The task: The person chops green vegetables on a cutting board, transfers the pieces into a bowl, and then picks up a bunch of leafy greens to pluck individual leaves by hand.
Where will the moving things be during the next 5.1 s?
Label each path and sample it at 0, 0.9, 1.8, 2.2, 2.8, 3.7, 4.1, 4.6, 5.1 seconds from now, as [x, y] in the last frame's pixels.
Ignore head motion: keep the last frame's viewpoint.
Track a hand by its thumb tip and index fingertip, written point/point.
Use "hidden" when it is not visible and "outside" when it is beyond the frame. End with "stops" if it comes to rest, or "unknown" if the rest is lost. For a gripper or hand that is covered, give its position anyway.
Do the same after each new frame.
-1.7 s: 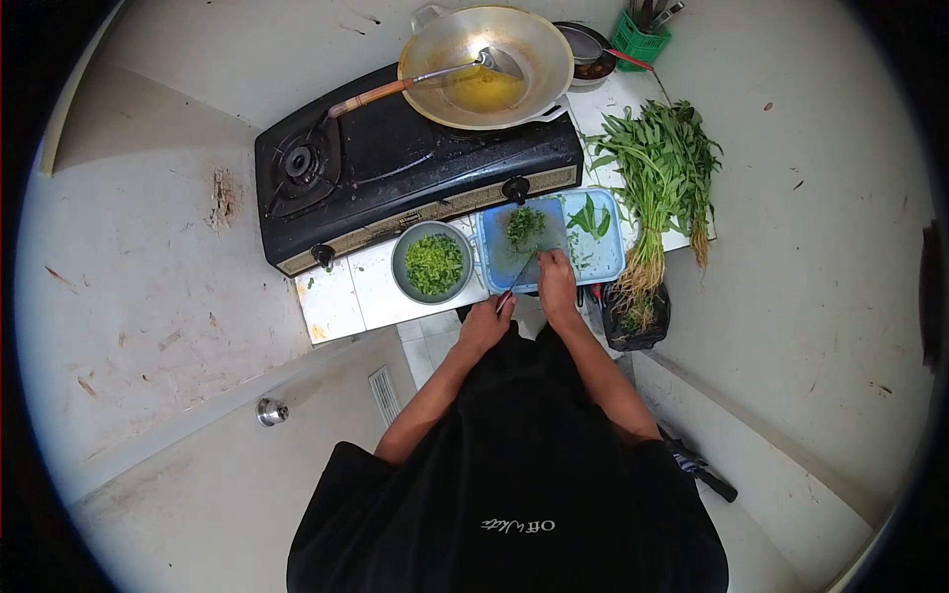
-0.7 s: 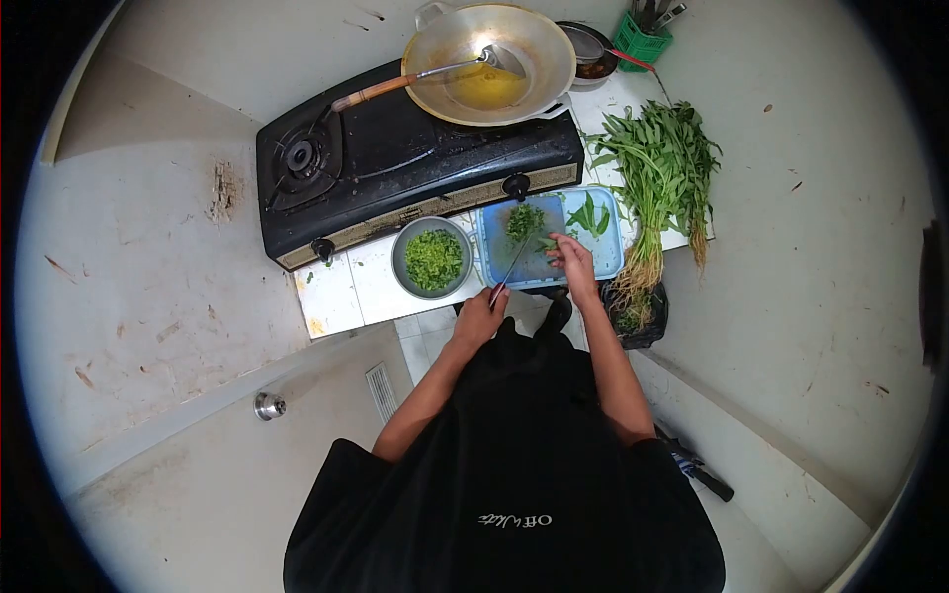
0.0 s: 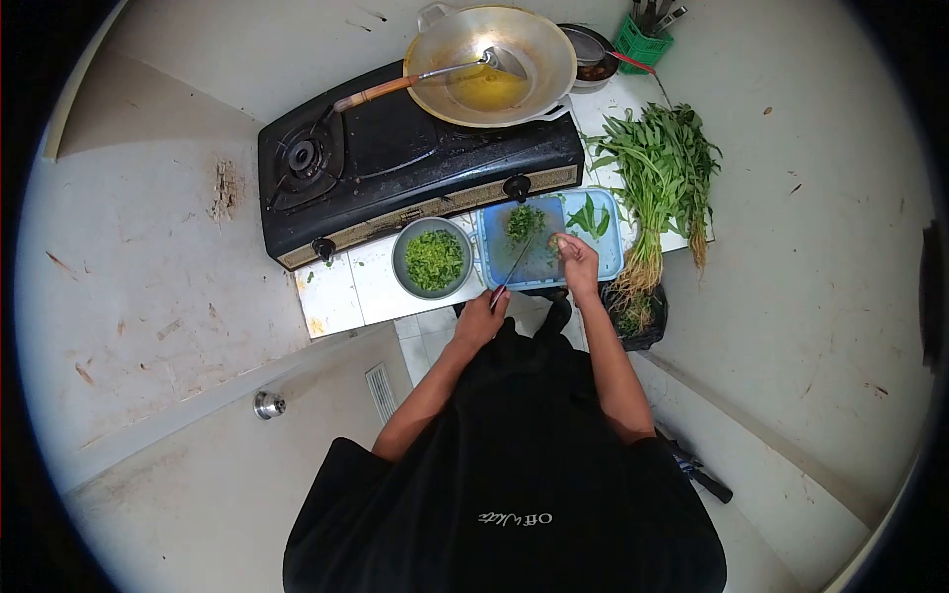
right hand: [560, 236]/[555, 231] [551, 239]/[549, 229] [555, 256]/[538, 246] [549, 258]/[542, 250] [547, 256]/[544, 250] [545, 254]/[544, 248] [546, 255]/[549, 239] stops

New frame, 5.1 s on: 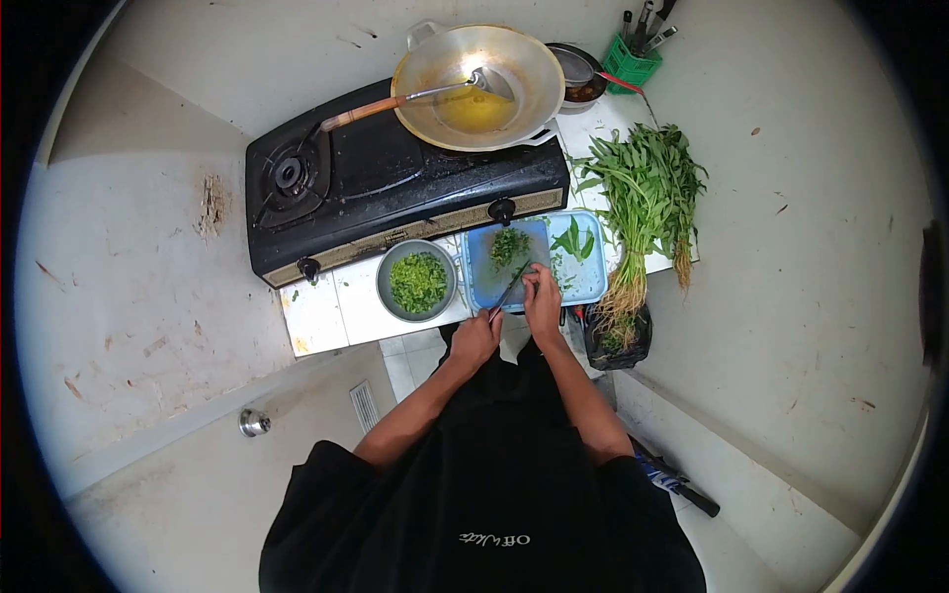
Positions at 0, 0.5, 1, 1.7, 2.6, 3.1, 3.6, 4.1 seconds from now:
left hand: [501, 312]/[485, 316] [505, 307]/[491, 312] [513, 300]/[497, 305] [505, 304]/[491, 311] [509, 309]/[494, 316] [503, 313]/[487, 318] [509, 311]/[494, 318] [517, 302]/[502, 306]

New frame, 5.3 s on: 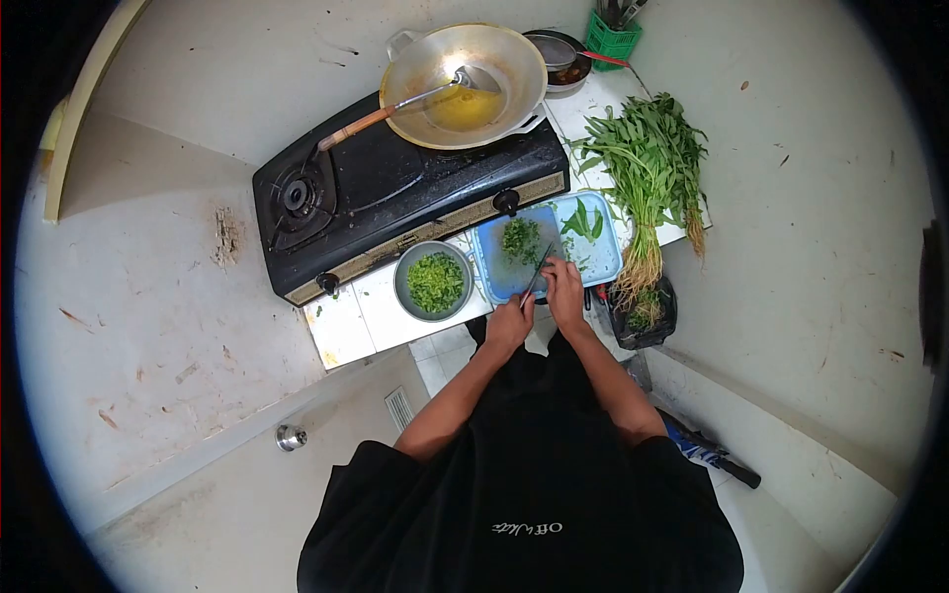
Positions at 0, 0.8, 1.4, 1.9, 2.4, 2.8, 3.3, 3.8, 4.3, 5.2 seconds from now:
small kitchen knife: [537, 273] [532, 285] [533, 285] [540, 271] [529, 278] [532, 286] [543, 272] [529, 262] [546, 275] [534, 253]
left hand: [531, 294]/[518, 302] [530, 302]/[517, 306] [530, 304]/[516, 308] [536, 292]/[522, 299] [527, 293]/[515, 302] [530, 304]/[517, 308] [539, 293]/[524, 299] [530, 282]/[519, 294] [547, 295]/[533, 304] [532, 268]/[519, 276]
right hand: [547, 271]/[549, 257] [543, 280]/[549, 260] [544, 282]/[551, 260] [545, 286]/[552, 263] [544, 292]/[553, 264] [545, 291]/[555, 264] [547, 291]/[558, 263] [551, 292]/[561, 260] [584, 274]/[585, 256] [602, 219]/[605, 217]

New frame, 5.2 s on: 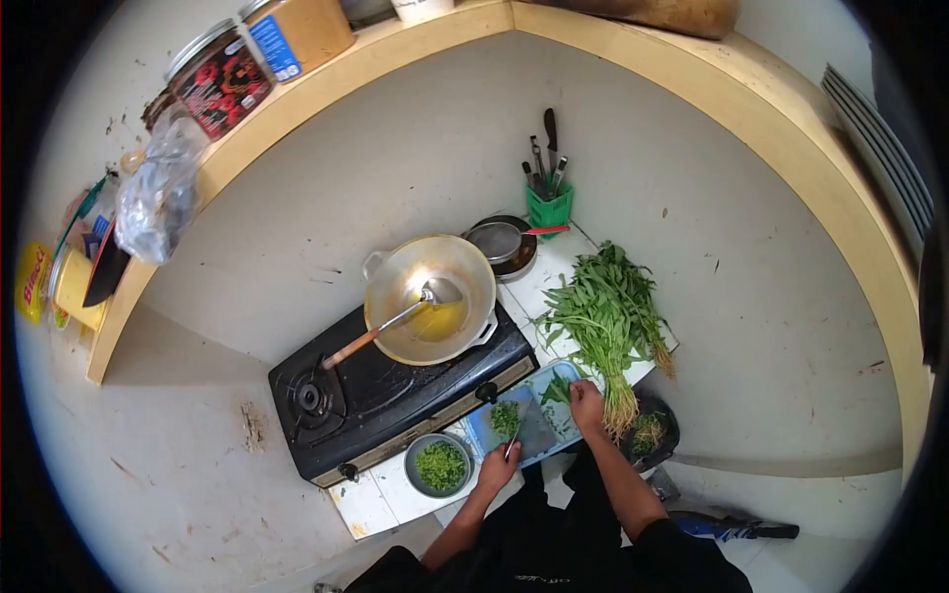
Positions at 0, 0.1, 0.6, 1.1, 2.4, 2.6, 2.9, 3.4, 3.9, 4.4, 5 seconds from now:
small kitchen knife: [519, 427] [522, 427] [524, 428] [506, 435] stops
small bunch of green leaves: [560, 388] [562, 390] [563, 389] [546, 413] [532, 434] stops
left hand: [519, 441]/[511, 448] [524, 437]/[518, 444] [526, 437]/[520, 443] [508, 446]/[504, 451] [503, 446]/[498, 454] [503, 446]/[498, 454] [504, 448]/[499, 454] [503, 449]/[498, 458] stops
right hand: [573, 382]/[575, 379] [573, 385]/[578, 381] [575, 388]/[579, 385] [546, 421]/[546, 421] [571, 389]/[569, 383] [545, 423]/[544, 419] [534, 434]/[537, 429] [565, 395]/[568, 386] [574, 392]/[577, 385] [571, 394]/[574, 387] [543, 435]/[542, 422]

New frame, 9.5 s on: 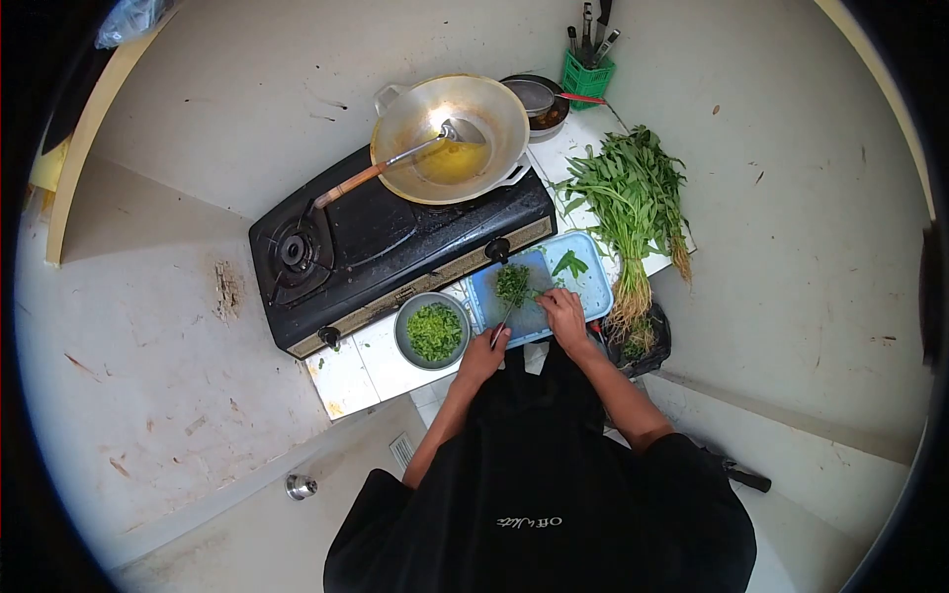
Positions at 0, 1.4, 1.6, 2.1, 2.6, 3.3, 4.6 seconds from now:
small kitchen knife: [506, 317] [505, 319] [505, 319] [508, 317] [521, 309] [523, 307] [522, 315]

